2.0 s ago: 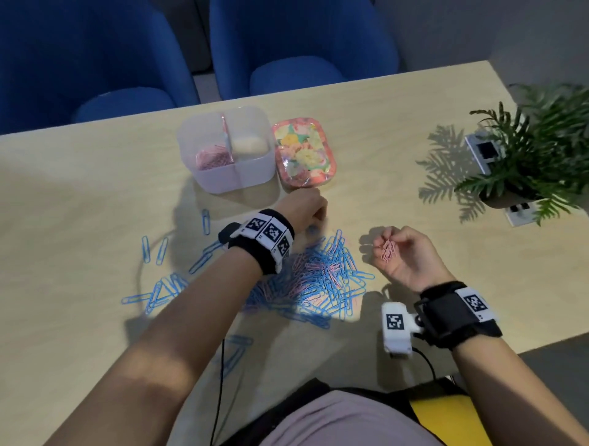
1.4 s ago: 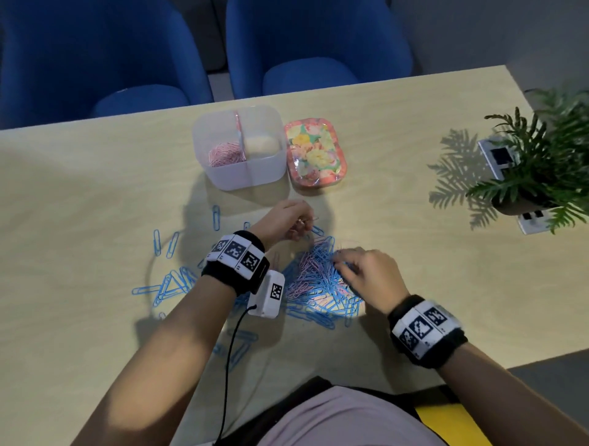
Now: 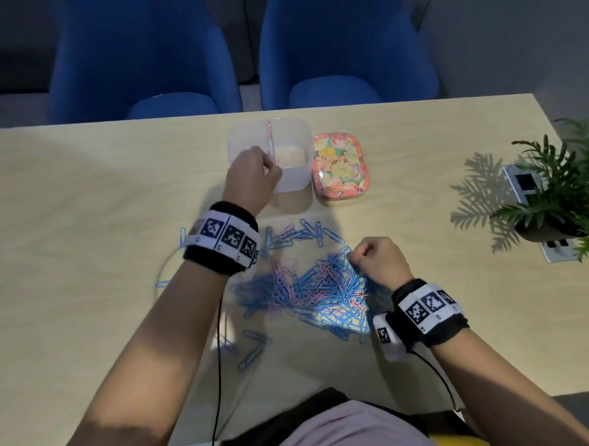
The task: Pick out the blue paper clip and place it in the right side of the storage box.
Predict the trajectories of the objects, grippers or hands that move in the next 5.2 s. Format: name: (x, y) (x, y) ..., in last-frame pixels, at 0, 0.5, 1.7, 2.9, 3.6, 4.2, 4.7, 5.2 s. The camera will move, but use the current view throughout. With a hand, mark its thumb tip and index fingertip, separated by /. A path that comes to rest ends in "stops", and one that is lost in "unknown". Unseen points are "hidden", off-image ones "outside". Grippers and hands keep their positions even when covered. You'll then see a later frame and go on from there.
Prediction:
left hand: (273, 164)/(272, 167) (238, 181)/(253, 176) (270, 223)/(267, 223) (282, 218)/(281, 221) (256, 232)/(262, 231) (264, 279)/(255, 283) (272, 269)/(263, 275) (263, 262)/(260, 266)
right hand: (351, 258)/(356, 264) (278, 120)/(274, 135) (332, 253)/(332, 249) (323, 232)/(330, 233) (328, 231)/(329, 237) (294, 284)/(298, 281) (278, 252)/(300, 254) (285, 259)/(293, 268)

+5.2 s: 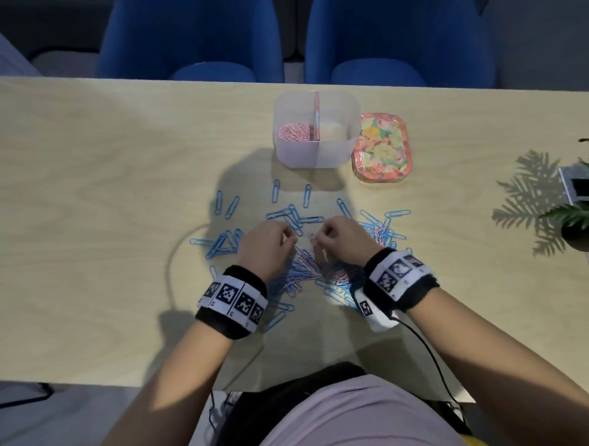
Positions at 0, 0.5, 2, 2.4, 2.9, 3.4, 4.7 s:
bunch of pink paper clips: hidden (385, 227) hidden (307, 129) hidden hidden hidden
left hand: (296, 233)/(292, 237) (319, 237)/(314, 235) (324, 241)/(319, 237) (299, 180)/(292, 179) (311, 127)/(301, 115) (284, 229)/(286, 226) (293, 253)/(292, 250)
right hand: (317, 234)/(323, 244) (379, 215)/(376, 233) (332, 143)/(330, 143) (306, 106)/(306, 102) (331, 215)/(319, 215) (312, 265)/(317, 256) (312, 242)/(314, 236)

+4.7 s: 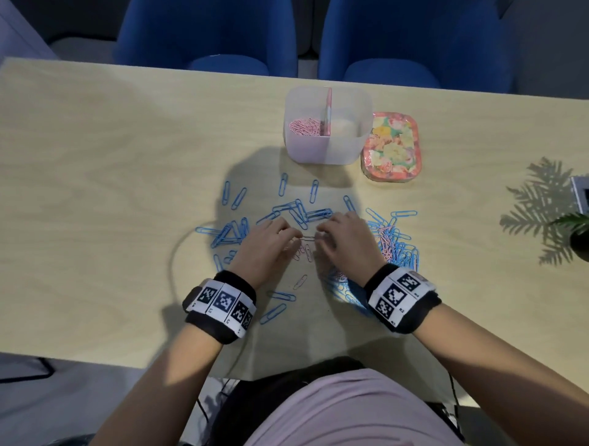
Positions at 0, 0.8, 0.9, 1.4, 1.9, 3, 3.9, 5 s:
left hand: (297, 247)/(296, 244) (293, 250)/(291, 245) (295, 253)/(293, 248) (298, 261)/(292, 252) (293, 260)/(293, 254) (260, 259)/(254, 254) (249, 259)/(246, 255) (268, 259)/(263, 250)
right hand: (316, 237)/(319, 231) (346, 236)/(334, 237) (336, 248)/(333, 249) (336, 237)/(341, 240) (299, 243)/(299, 238) (298, 281)/(296, 274) (296, 265)/(301, 269) (326, 216)/(319, 219)

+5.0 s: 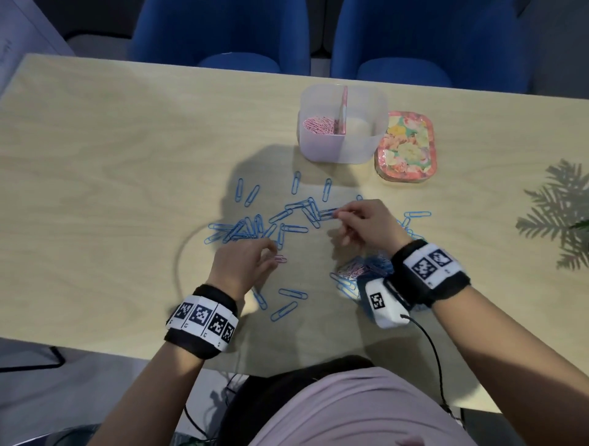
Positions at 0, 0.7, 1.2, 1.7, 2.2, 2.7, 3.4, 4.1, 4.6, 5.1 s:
left hand: (280, 256)/(275, 248) (310, 223)/(301, 223) (328, 117)/(330, 105) (328, 160)/(334, 154) (369, 272)/(351, 260) (344, 242)/(344, 242) (355, 265)/(346, 259) (325, 226)/(326, 242) (339, 230)/(345, 239) (341, 270)/(338, 265)
right hand: (340, 214)/(332, 218) (334, 252)/(337, 257) (374, 165)/(372, 162) (339, 109)/(342, 100) (382, 265)/(378, 263) (404, 250)/(405, 254) (374, 272)/(374, 272) (413, 247)/(410, 244) (404, 249)/(398, 251) (351, 272)/(355, 271)

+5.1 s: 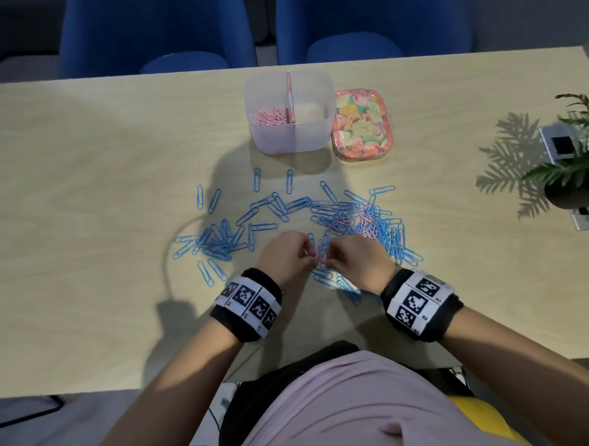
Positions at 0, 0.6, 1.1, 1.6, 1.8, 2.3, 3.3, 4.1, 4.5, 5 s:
bunch of pink paper clips: hidden hidden hidden hidden hidden hidden hidden (376, 224) (400, 220) (368, 223)
left hand: (316, 259)/(313, 255) (271, 100)/(279, 105) (238, 103)/(252, 104) (310, 244)/(316, 233) (321, 252)/(324, 246) (303, 250)/(306, 248) (334, 199)/(322, 213) (322, 210)/(318, 215) (322, 205)/(338, 198) (339, 220)/(333, 219)
right hand: (326, 259)/(330, 258) (355, 200)/(342, 193) (285, 88)/(286, 88) (339, 190)/(325, 190) (332, 231)/(328, 227) (372, 191)/(376, 192) (379, 204)/(377, 204) (362, 224)/(369, 231) (395, 212)/(388, 221) (353, 232)/(361, 231)

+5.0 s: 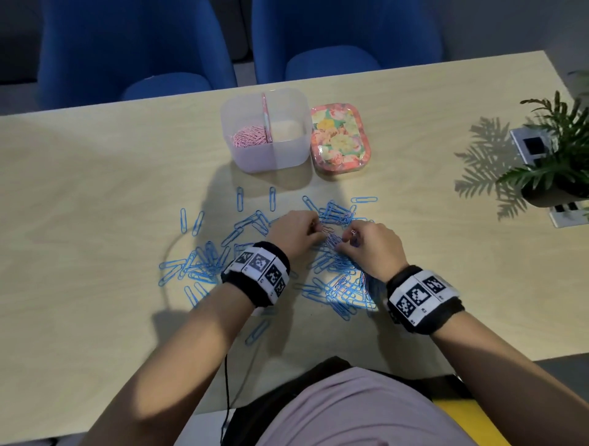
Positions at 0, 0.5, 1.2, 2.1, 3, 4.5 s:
bunch of pink paper clips: (352, 235) (377, 233) (355, 219) hidden hidden hidden
left hand: (323, 234)/(318, 234) (328, 242)/(331, 230) (309, 246)/(304, 245) (233, 117)/(241, 117) (322, 214)/(325, 211) (331, 207)/(339, 207)
right hand: (338, 245)/(346, 243) (358, 233)/(358, 243) (338, 222)/(339, 226) (284, 137)/(277, 137) (361, 225)/(351, 217) (350, 214)/(350, 210)

